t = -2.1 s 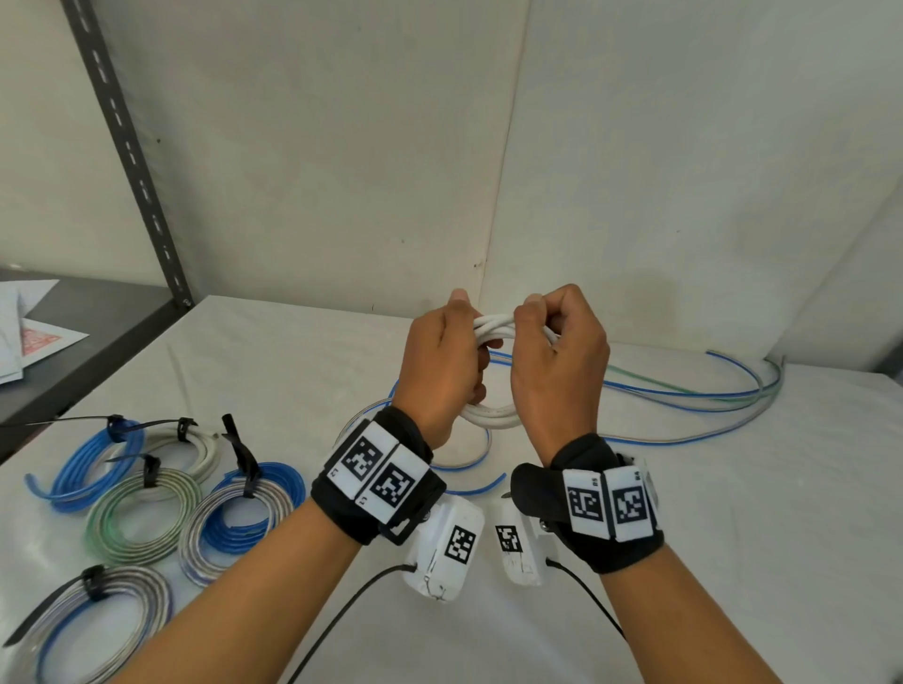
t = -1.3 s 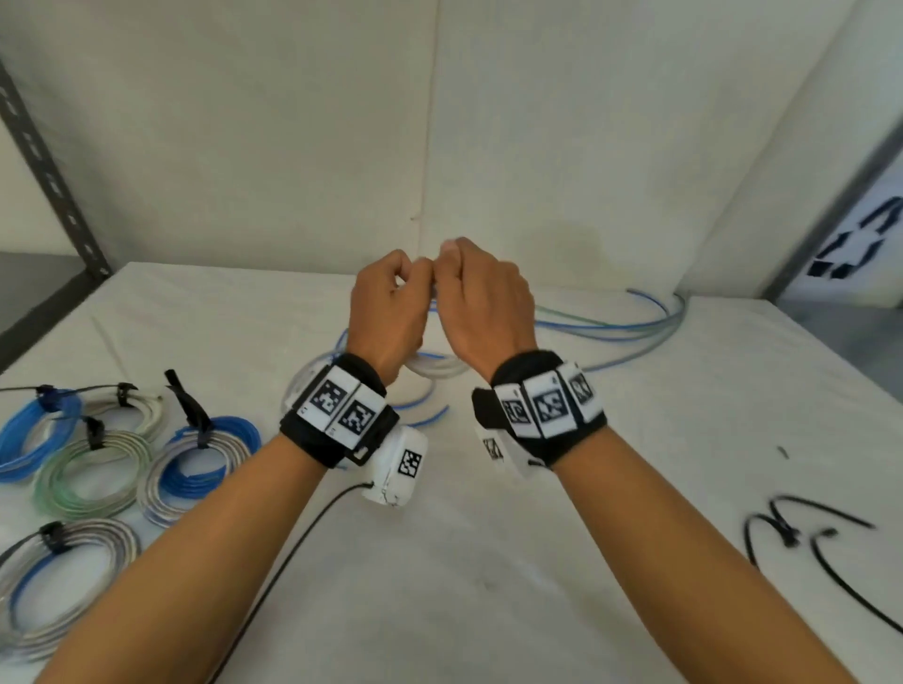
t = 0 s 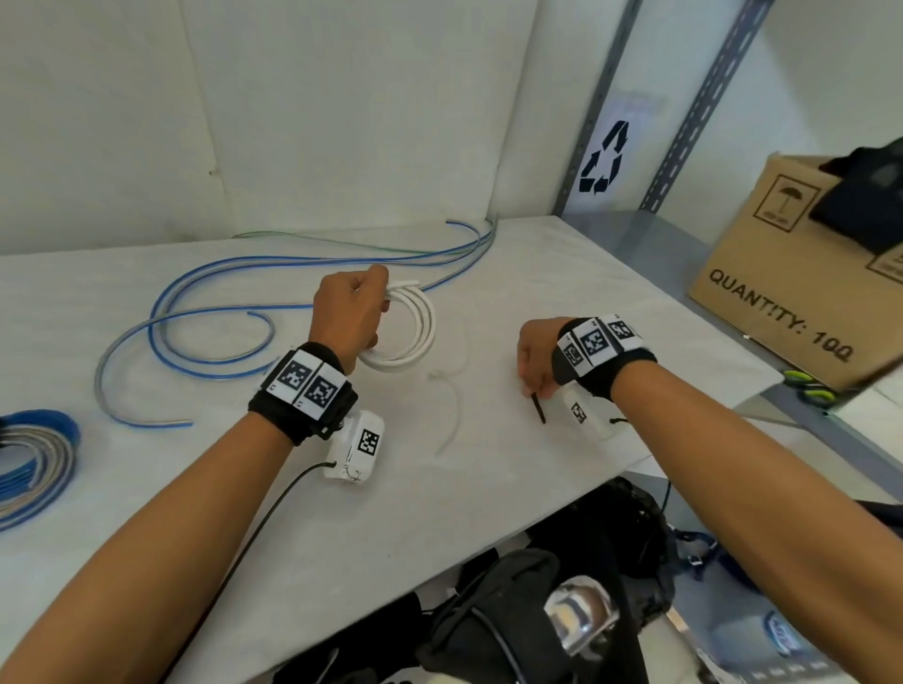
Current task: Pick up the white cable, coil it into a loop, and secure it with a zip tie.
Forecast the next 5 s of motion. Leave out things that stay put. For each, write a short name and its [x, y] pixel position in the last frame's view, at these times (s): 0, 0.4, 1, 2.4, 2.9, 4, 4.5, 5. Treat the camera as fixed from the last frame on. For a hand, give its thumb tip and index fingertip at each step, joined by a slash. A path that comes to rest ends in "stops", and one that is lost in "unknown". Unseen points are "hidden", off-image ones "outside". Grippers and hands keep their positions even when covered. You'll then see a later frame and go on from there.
white coiled cable: [397, 326] [322, 279] [238, 274] [206, 250] [209, 250] [217, 261] stops
black zip tie: [538, 405] [372, 262] [226, 215] [208, 202] [215, 198] [224, 203] [226, 203] [231, 206]
left hand: [375, 272]/[385, 305] [294, 230]/[306, 266] [199, 198]/[205, 203] [195, 183]/[214, 204] [196, 183]/[216, 191] [215, 198]/[234, 208] [211, 194]/[230, 207] [223, 199]/[239, 212]
right hand: [525, 399]/[537, 379] [379, 276]/[384, 249] [251, 227]/[240, 227] [230, 215]/[233, 226] [241, 208]/[248, 218] [246, 208]/[249, 219] [248, 211]/[258, 217] [248, 207]/[247, 219]

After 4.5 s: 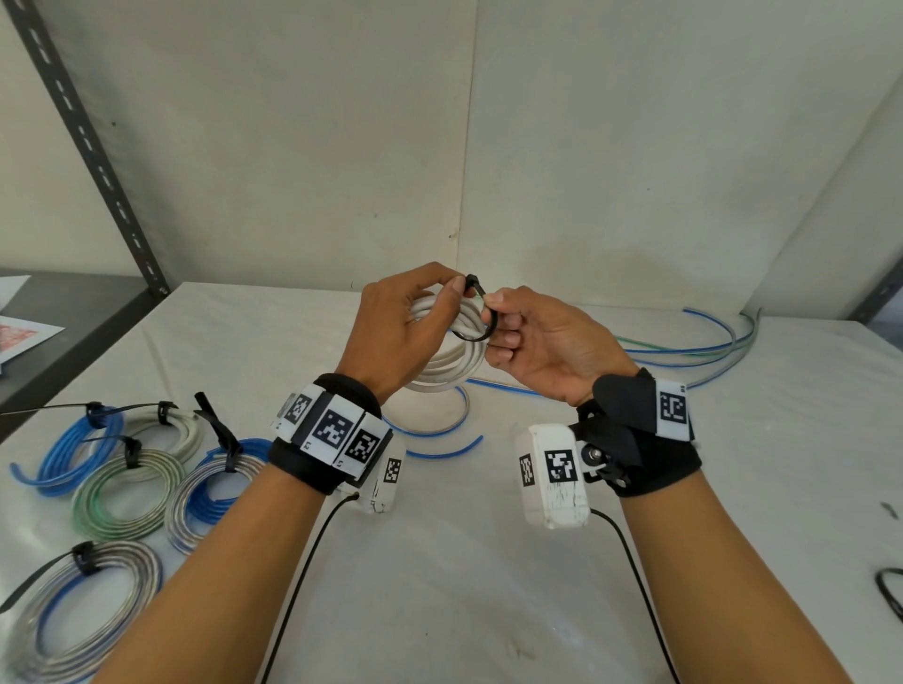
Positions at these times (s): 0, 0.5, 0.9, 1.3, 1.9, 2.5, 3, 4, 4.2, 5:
white coiled cable: [443, 344] [446, 345] [464, 363] [472, 375] [485, 371] [485, 377] [474, 370] [443, 325] [444, 332] [486, 366]
black zip tie: [478, 310] [481, 313] [488, 320] [495, 311] [508, 301] [512, 306] [497, 292] [440, 246] [451, 260] [492, 289]
left hand: [456, 278]/[469, 290] [466, 285]/[477, 298] [479, 293]/[488, 319] [498, 301]/[483, 345] [501, 299]/[518, 324] [509, 310]/[524, 331] [485, 285]/[504, 314] [437, 246]/[460, 270] [449, 264]/[468, 291] [479, 281]/[488, 331]
right hand: [486, 299]/[498, 311] [487, 294]/[484, 309] [493, 279]/[487, 294] [507, 268]/[502, 284] [532, 246]/[523, 262] [531, 250]/[524, 271] [525, 251]/[514, 269] [457, 305]/[460, 262] [462, 307]/[468, 271] [503, 261]/[491, 275]

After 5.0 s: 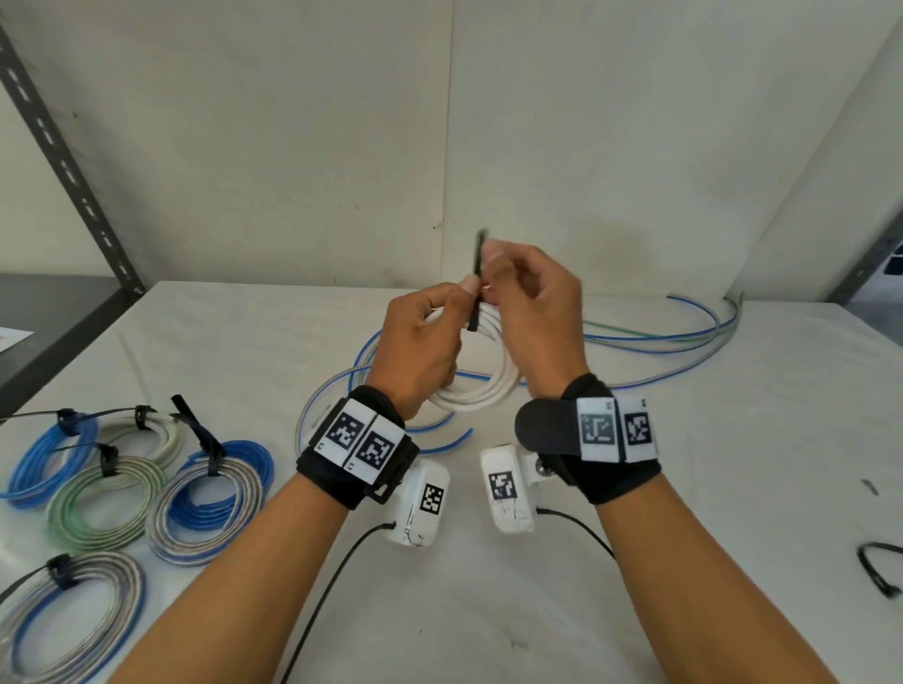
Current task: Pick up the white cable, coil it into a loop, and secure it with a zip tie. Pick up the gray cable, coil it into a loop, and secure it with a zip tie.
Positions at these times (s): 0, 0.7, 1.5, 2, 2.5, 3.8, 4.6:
white coiled cable: [473, 358] [450, 308] [148, 547] [120, 542] stops
black zip tie: [477, 279] [460, 253] [178, 438] [182, 448] stops
gray cable with blue stripe: [522, 384] [522, 384] [522, 384] [522, 384] [522, 384] [464, 250] [439, 316]
left hand: [463, 272]/[473, 323] [413, 272]/[400, 262] [144, 487]/[133, 487] [137, 367]/[147, 369] [384, 378]/[385, 367] [343, 221]/[380, 260] [426, 325]/[434, 318]
right hand: [487, 251]/[475, 266] [497, 234]/[486, 286] [176, 497]/[221, 480] [192, 469]/[270, 485] [471, 381]/[470, 363] [486, 286]/[475, 293] [451, 300]/[441, 265]

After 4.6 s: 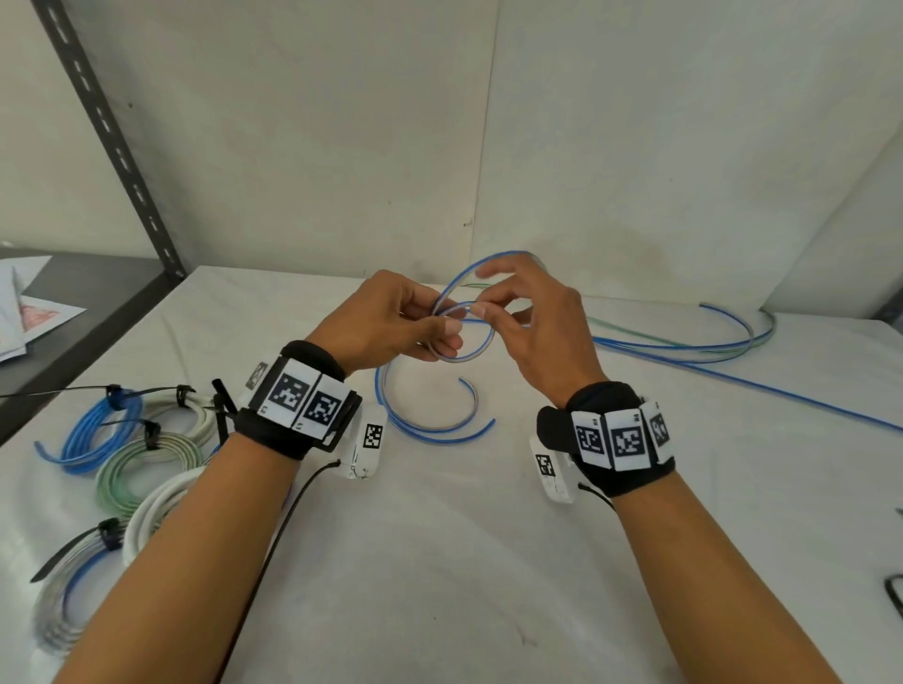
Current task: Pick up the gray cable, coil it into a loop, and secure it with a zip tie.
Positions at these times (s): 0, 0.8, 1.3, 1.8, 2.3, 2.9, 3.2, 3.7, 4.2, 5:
gray cable with blue stripe: [468, 317] [460, 314] [447, 300] [451, 277] [459, 333] [442, 294] [440, 319] [432, 280] [456, 278] [443, 283]
left hand: [455, 325]/[463, 318] [460, 305]/[456, 305] [448, 286]/[447, 284] [440, 262]/[448, 266] [454, 276]/[446, 321] [413, 239]/[413, 280] [439, 275]/[444, 314] [406, 235]/[396, 268] [417, 250]/[426, 277] [411, 240]/[412, 276]
right hand: [481, 301]/[474, 268] [485, 286]/[485, 281] [494, 272]/[494, 274] [478, 283]/[488, 280] [465, 309]/[459, 306] [468, 284]/[472, 277] [468, 307]/[469, 305] [473, 291]/[474, 284] [483, 284]/[491, 271] [473, 292]/[479, 281]

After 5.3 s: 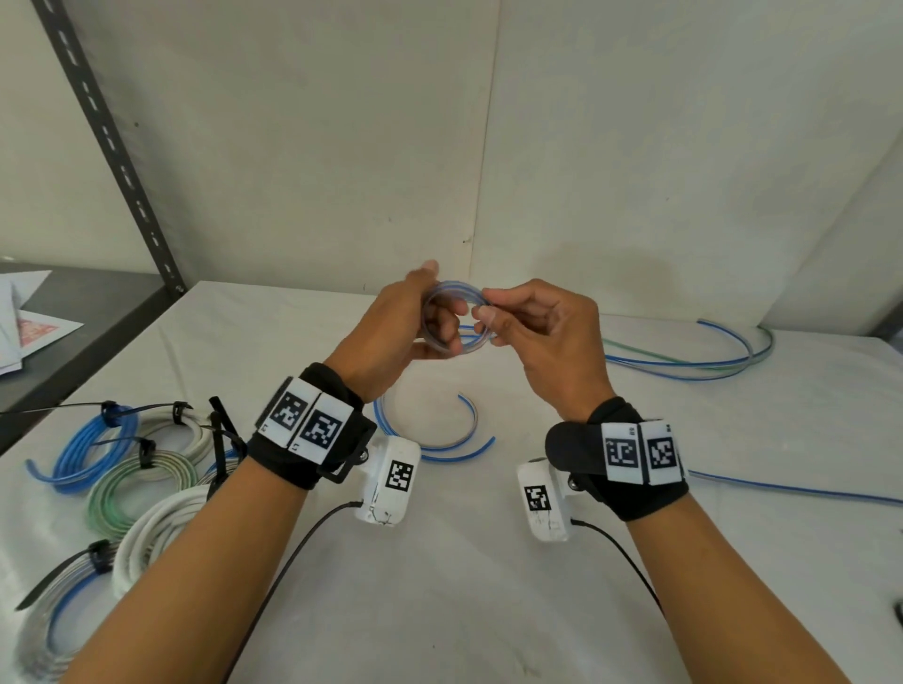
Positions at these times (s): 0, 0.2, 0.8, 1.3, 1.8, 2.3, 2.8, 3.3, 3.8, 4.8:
gray cable with blue stripe: [456, 317] [466, 335] [470, 296] [475, 318] [468, 324] [467, 274] [470, 358] [440, 298] [466, 329] [468, 309]
left hand: [436, 266]/[459, 316] [467, 307]/[465, 318] [455, 278]/[458, 279] [462, 310]/[465, 302] [458, 314]/[459, 313] [450, 273]/[458, 270] [464, 292]/[459, 352] [395, 252]/[404, 293] [441, 268]/[457, 320] [454, 278]/[463, 295]
right hand: [483, 310]/[487, 296] [487, 321]/[484, 311] [506, 288]/[509, 276] [503, 302]/[506, 290] [495, 300]/[491, 288] [499, 290]/[507, 278] [479, 332]/[470, 321] [475, 305]/[481, 290] [492, 311]/[486, 291] [499, 300]/[510, 290]

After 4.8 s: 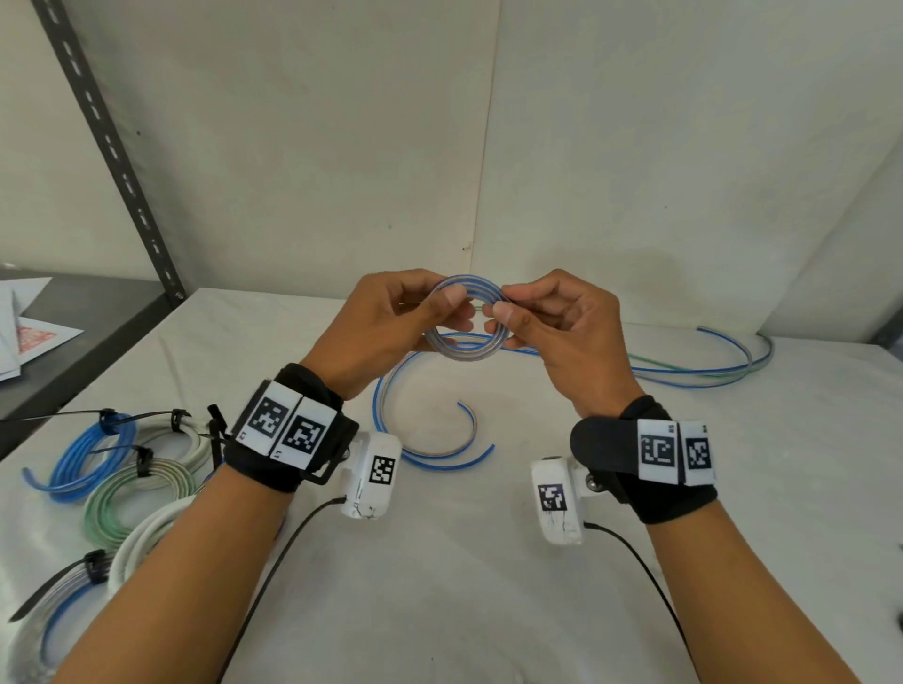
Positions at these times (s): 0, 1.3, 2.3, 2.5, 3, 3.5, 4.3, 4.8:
gray cable with blue stripe: [467, 317] [460, 292] [445, 329] [440, 312] [452, 316] [456, 328] [453, 326] [453, 351]
left hand: [453, 286]/[463, 303] [441, 271]/[443, 273] [435, 264]/[424, 316] [413, 252]/[410, 298] [418, 260]/[439, 306] [432, 264]/[429, 315] [446, 273]/[455, 309] [453, 334]/[453, 333]
right hand: [498, 308]/[509, 298] [510, 284]/[510, 283] [485, 307]/[484, 299] [482, 306]/[484, 301] [481, 311]/[491, 298] [489, 302]/[489, 294] [480, 317]/[488, 300] [482, 326]/[474, 315]

